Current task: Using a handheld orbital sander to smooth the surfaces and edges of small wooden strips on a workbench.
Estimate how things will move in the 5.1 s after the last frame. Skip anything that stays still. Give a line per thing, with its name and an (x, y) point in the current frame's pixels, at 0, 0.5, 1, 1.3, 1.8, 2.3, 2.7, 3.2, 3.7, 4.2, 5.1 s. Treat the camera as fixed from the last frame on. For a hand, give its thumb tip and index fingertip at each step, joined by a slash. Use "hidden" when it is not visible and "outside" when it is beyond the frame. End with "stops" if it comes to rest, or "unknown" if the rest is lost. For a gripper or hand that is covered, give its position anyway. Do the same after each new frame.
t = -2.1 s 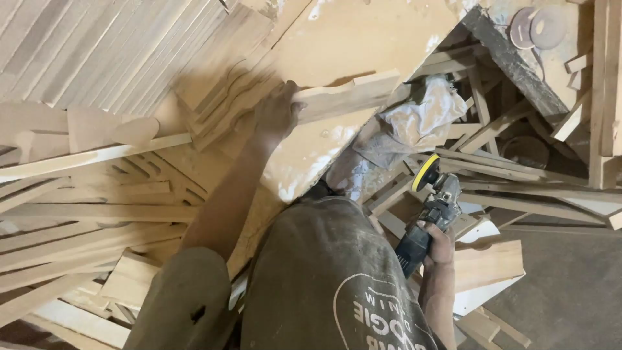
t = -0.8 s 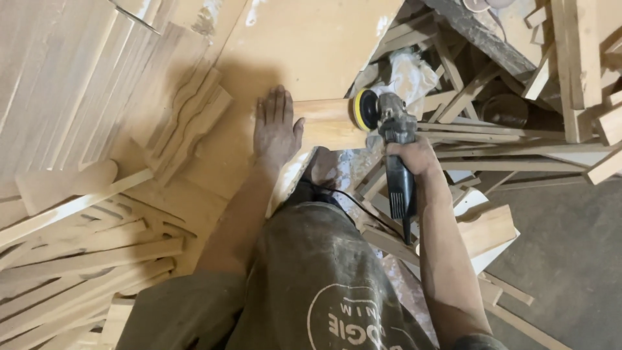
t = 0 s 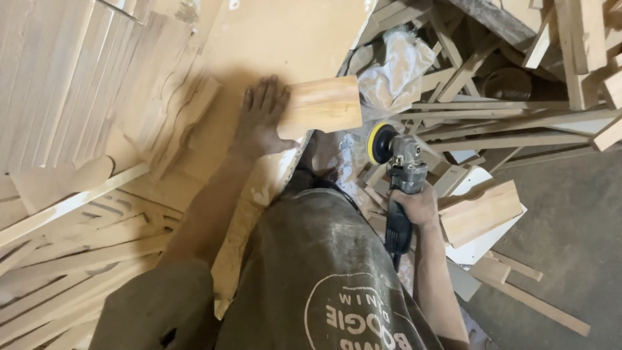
handheld sander with yellow pad: (404, 180) (352, 166) (394, 151) (410, 162) (392, 137) (383, 124) (397, 131) (402, 149) (407, 173) (382, 166) (377, 195)
notched wooden board: (309, 109) (312, 103) (313, 102) (312, 94) (315, 82) (313, 81) (313, 79) (304, 75) (306, 81) (308, 86) (312, 95)
left hand: (296, 148)/(288, 90) (298, 145)/(288, 88) (297, 144)/(287, 89) (309, 138)/(282, 89) (321, 122)/(285, 84) (325, 119)/(286, 85) (324, 116)/(292, 94) (303, 92)/(292, 105) (320, 124)/(285, 91) (331, 55)/(319, 17) (327, 56)/(300, 34)
right hand: (388, 194)/(400, 188) (351, 193)/(370, 177) (380, 174)/(401, 160) (395, 176)/(410, 169) (381, 160)/(406, 144) (376, 156)/(399, 140) (383, 160)/(409, 149) (387, 172)/(407, 164) (393, 183)/(399, 183) (376, 172)/(375, 165) (368, 206)/(370, 197)

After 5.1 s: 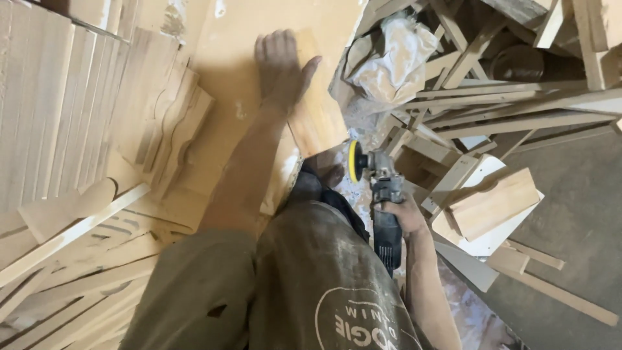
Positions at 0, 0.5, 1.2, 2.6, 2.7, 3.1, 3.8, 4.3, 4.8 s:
handheld sander with yellow pad: (385, 194) (401, 162) (390, 178) (354, 114) (330, 116) (368, 93) (349, 134) (398, 96) (356, 142)
left hand: (322, 56)/(292, 34) (285, 82)/(249, 79) (284, 81)/(269, 61) (276, 99)/(266, 79) (275, 100)/(266, 79) (274, 99)/(266, 80) (272, 98)/(264, 79) stops
right hand: (376, 207)/(377, 197) (388, 162)/(393, 154) (381, 188)/(383, 181) (361, 149)/(372, 126) (344, 150)/(353, 125) (375, 125)/(383, 109) (362, 170)/(373, 143) (398, 133)/(411, 108) (369, 174)/(377, 152)

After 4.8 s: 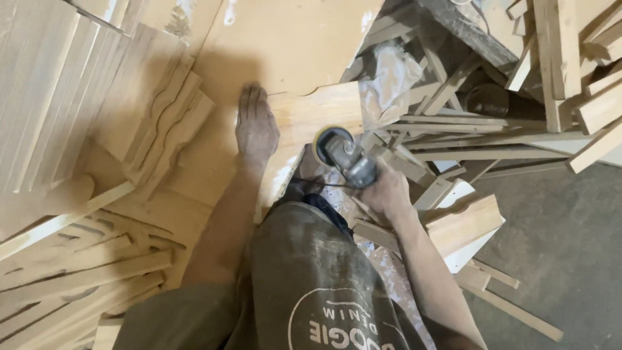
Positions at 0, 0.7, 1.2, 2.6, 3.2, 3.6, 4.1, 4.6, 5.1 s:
handheld sander with yellow pad: (348, 158) (375, 133) (379, 104) (415, 202) (370, 170) (339, 125) (334, 114) (341, 124) (342, 144)
notched wooden board: (303, 116) (304, 117) (304, 117) (276, 111) (291, 123) stops
left hand: (269, 106)/(265, 88) (270, 107)/(265, 88) (271, 107)/(265, 89) (284, 140)/(270, 155) (277, 110)/(256, 92) (267, 115)/(250, 96) stops
right hand: (358, 190)/(366, 170) (372, 164)/(386, 147) (376, 140)/(393, 121) (407, 202)/(413, 195) (362, 200)/(380, 182) (346, 161)/(356, 141) (334, 152)/(351, 131) (348, 161)/(360, 141) (352, 178)/(362, 150)

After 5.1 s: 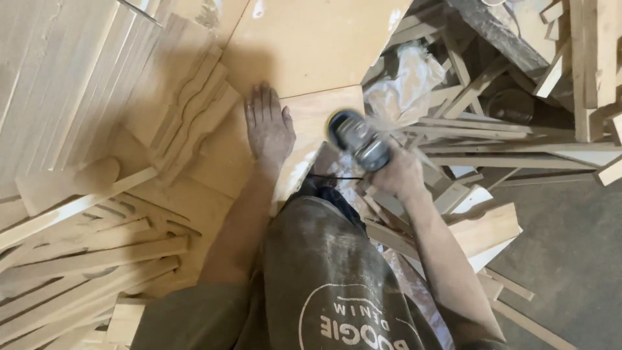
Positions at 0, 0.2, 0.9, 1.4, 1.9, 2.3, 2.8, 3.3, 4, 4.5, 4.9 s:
handheld sander with yellow pad: (361, 142) (383, 155) (384, 148) (363, 158) (419, 191) (418, 200) (411, 203) (406, 192) (343, 124) (350, 120) (391, 147)
notched wooden board: (309, 117) (310, 118) (310, 117) (312, 116) (311, 118) (314, 104) (307, 69) (315, 117) stops
left hand: (288, 107)/(273, 87) (289, 108)/(274, 89) (287, 108)/(273, 88) (286, 109)/(274, 89) (324, 151)/(313, 107) (331, 129)/(315, 96) (289, 87)/(282, 68) (299, 115)/(284, 95) (286, 114)/(277, 97) stops
right hand: (368, 177)/(380, 150) (386, 185)/(394, 165) (385, 181)/(397, 164) (364, 196)/(379, 164) (408, 195)/(412, 192) (404, 209)/(410, 208) (396, 210)/(404, 212) (393, 207)/(405, 201) (343, 159)/(360, 139) (358, 154)/(367, 138) (394, 180)/(407, 157)

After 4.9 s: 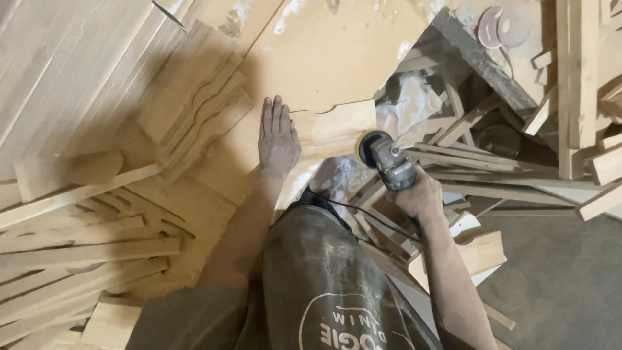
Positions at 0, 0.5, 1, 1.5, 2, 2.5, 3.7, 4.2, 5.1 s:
handheld sander with yellow pad: (391, 164) (390, 162) (397, 165) (407, 215) (411, 216) (377, 175) (391, 156) (404, 166) (429, 238)
notched wooden board: (322, 132) (342, 123) (361, 128) (356, 133) (360, 157) (355, 145) (372, 129) (377, 129) (470, 178)
left hand: (294, 122)/(286, 106) (294, 121)/(287, 104) (292, 120)/(287, 102) (354, 144)/(382, 117) (311, 112)/(289, 101) (305, 121)/(299, 99) (302, 123)/(300, 100) (300, 126)/(301, 102) (349, 160)/(349, 129)
right hand: (391, 196)/(404, 175) (399, 191)/(407, 177) (399, 194)/(407, 183) (393, 223)/(405, 219) (396, 228)/(407, 224) (376, 205)/(390, 188) (390, 186)/(401, 170) (399, 197)/(410, 173) (419, 238)/(419, 235)

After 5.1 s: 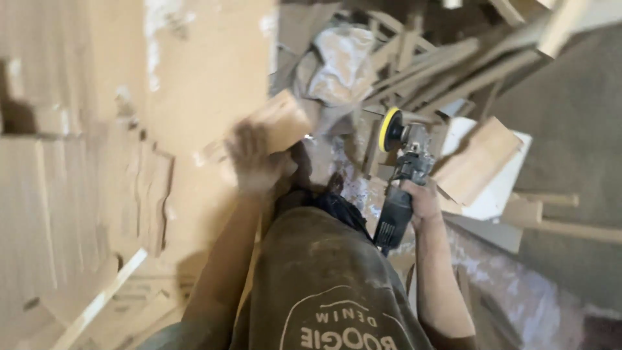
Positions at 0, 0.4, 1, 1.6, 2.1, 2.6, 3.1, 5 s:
handheld sander with yellow pad: (406, 175) (468, 231) (481, 289) (525, 283) (449, 174) (451, 167) (438, 173) (414, 172)
notched wooden board: (264, 134) (367, 115) (466, 257) stops
bunch of notched wooden boards: (144, 192) (144, 192) (144, 192) (144, 192) (145, 178) (132, 191) (230, 165) (246, 144)
left hand: (286, 151)/(263, 126) (281, 112)/(265, 114) (476, 147)/(468, 138) (316, 133)/(317, 126) (179, 187)/(114, 171) (154, 200)/(133, 200) (246, 189)/(208, 175) (223, 163)/(233, 151)
right hand: (395, 181)/(396, 178) (454, 230)/(454, 226) (474, 286)/(476, 283) (528, 280)/(523, 269) (444, 173)/(443, 163) (445, 168)/(445, 162) (431, 176)/(434, 164) (410, 183)/(410, 168)

